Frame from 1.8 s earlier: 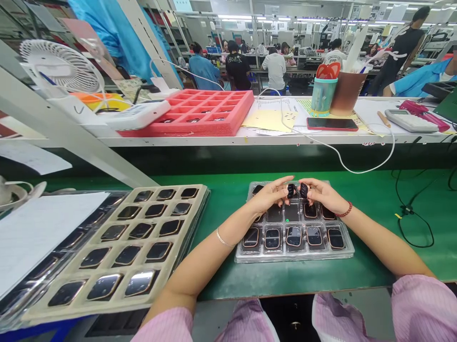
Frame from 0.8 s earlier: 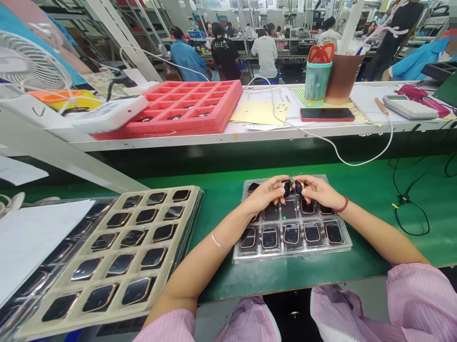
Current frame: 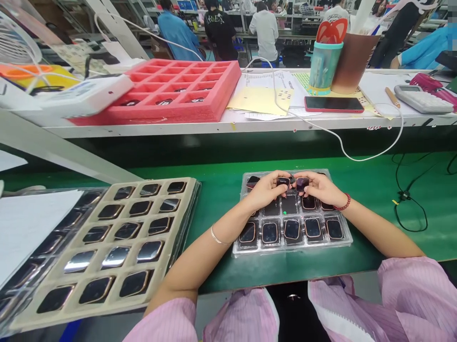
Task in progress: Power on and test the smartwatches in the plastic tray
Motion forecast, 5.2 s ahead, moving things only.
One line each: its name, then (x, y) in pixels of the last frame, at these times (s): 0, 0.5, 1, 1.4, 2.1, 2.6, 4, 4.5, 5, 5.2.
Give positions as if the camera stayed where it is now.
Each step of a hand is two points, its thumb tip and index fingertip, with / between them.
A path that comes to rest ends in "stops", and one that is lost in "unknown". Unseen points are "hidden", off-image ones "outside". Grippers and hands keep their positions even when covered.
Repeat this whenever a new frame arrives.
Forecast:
rose-gold square smartwatch: (283, 182) (279, 192) (254, 199) (271, 203) stops
rose-gold square smartwatch: (302, 183) (293, 197) (272, 200) (291, 204) stops
rose-gold square smartwatch: (308, 201) (308, 201) (308, 201) (308, 201) (308, 201) (312, 201) (296, 170) (296, 176) stops
rose-gold square smartwatch: (328, 204) (328, 204) (328, 204) (328, 204) (328, 204) (324, 183) (313, 170) (317, 179) stops
left hand: (289, 187)/(291, 177) (281, 187)/(285, 188) (257, 189)/(262, 185) (281, 180)/(292, 182) (297, 185)/(302, 188) (311, 208)/(310, 202) (298, 177)/(301, 166) (299, 172)/(303, 171) (299, 177)/(302, 173) (301, 177)/(303, 173)
right hand: (301, 191)/(292, 178) (291, 194)/(288, 192) (287, 205)/(272, 208) (314, 193)/(301, 197) (317, 193)/(316, 197) (322, 184)/(331, 181) (313, 178)/(307, 165) (313, 173)/(309, 173) (309, 179)/(306, 174) (309, 179)/(307, 175)

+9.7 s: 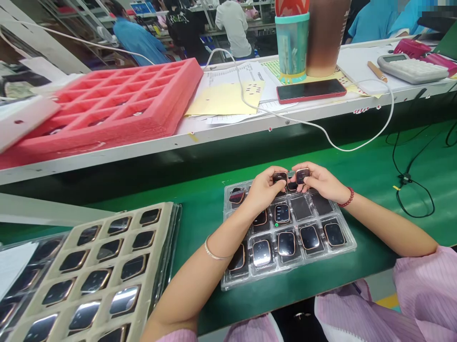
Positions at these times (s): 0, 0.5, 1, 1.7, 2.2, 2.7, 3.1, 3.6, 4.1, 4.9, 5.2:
left hand: (287, 184)/(288, 173) (284, 185)/(287, 172) (284, 187)/(286, 169) (280, 190)/(287, 169) (282, 190)/(288, 169) (286, 185)/(287, 170) (287, 185)/(288, 171) (292, 179)/(289, 177) (286, 174)/(290, 173) (286, 187)/(290, 168) (288, 185)/(291, 172)
right hand: (300, 183)/(293, 171) (300, 184)/(292, 173) (302, 188)/(291, 173) (304, 188)/(292, 171) (302, 185)/(292, 168) (301, 183)/(292, 173) (300, 184)/(292, 173) (299, 178)/(294, 175) (298, 180)/(298, 180) (302, 185)/(295, 168) (301, 186)/(296, 171)

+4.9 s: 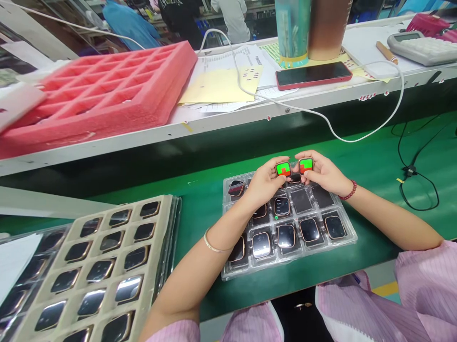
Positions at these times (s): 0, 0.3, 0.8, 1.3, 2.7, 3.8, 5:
right hand: (302, 177)/(295, 159) (301, 177)/(296, 162) (300, 177)/(297, 168) (303, 175)/(295, 159) (300, 178)/(294, 150) (300, 180)/(294, 161) (302, 179)/(296, 168)

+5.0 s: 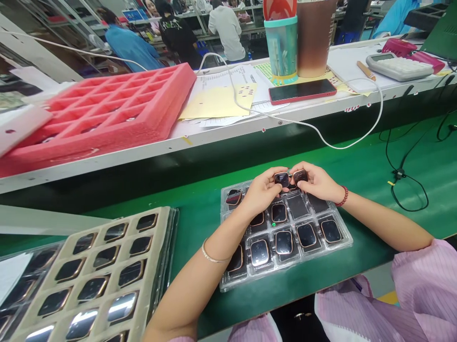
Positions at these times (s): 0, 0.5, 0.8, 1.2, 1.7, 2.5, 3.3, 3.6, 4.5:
rose-gold square smartwatch: (281, 180) (282, 180) (281, 180) (280, 179) (279, 178) (267, 167) (272, 174) (275, 176) (255, 184)
rose-gold square smartwatch: (300, 177) (300, 177) (300, 178) (300, 177) (301, 176) (306, 209) (294, 173) (298, 173) hidden
left hand: (284, 188)/(288, 171) (286, 186)/(288, 172) (285, 184)/(288, 173) (284, 185)/(287, 170) (279, 191)/(283, 171) (273, 188)/(274, 159) (276, 182)/(277, 165) (279, 177)/(282, 169) (253, 197)/(256, 163)
right hand: (297, 186)/(292, 176) (298, 186)/(291, 175) (297, 183)/(290, 175) (296, 186)/(291, 176) (297, 184)/(291, 174) (316, 207)/(286, 200) (292, 177)/(284, 163) (293, 173)/(287, 168) unknown

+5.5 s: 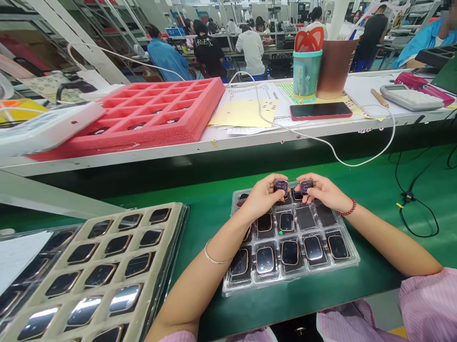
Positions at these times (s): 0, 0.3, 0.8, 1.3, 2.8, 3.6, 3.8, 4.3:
rose-gold square smartwatch: (281, 187) (286, 183) (288, 189) (289, 190) (306, 208) (307, 220) stops
rose-gold square smartwatch: (306, 186) (304, 184) (304, 186) (305, 188) (322, 199) (328, 216) stops
rose-gold square smartwatch: (265, 260) (265, 260) (265, 260) (265, 260) (265, 260) (265, 260) (264, 274) (270, 263)
left hand: (287, 193)/(288, 181) (288, 187)/(289, 172) (292, 192)/(289, 174) (293, 193)/(289, 177) (309, 208)/(311, 209) (244, 268)/(241, 256) (243, 262)/(239, 254) (242, 272)/(240, 262)
right hand: (304, 193)/(296, 182) (304, 187)/(296, 173) (304, 194)/(297, 179) (303, 194)/(296, 180) (317, 201)/(313, 201) (270, 267)/(268, 258) (265, 280)/(266, 279) (276, 257)/(273, 262)

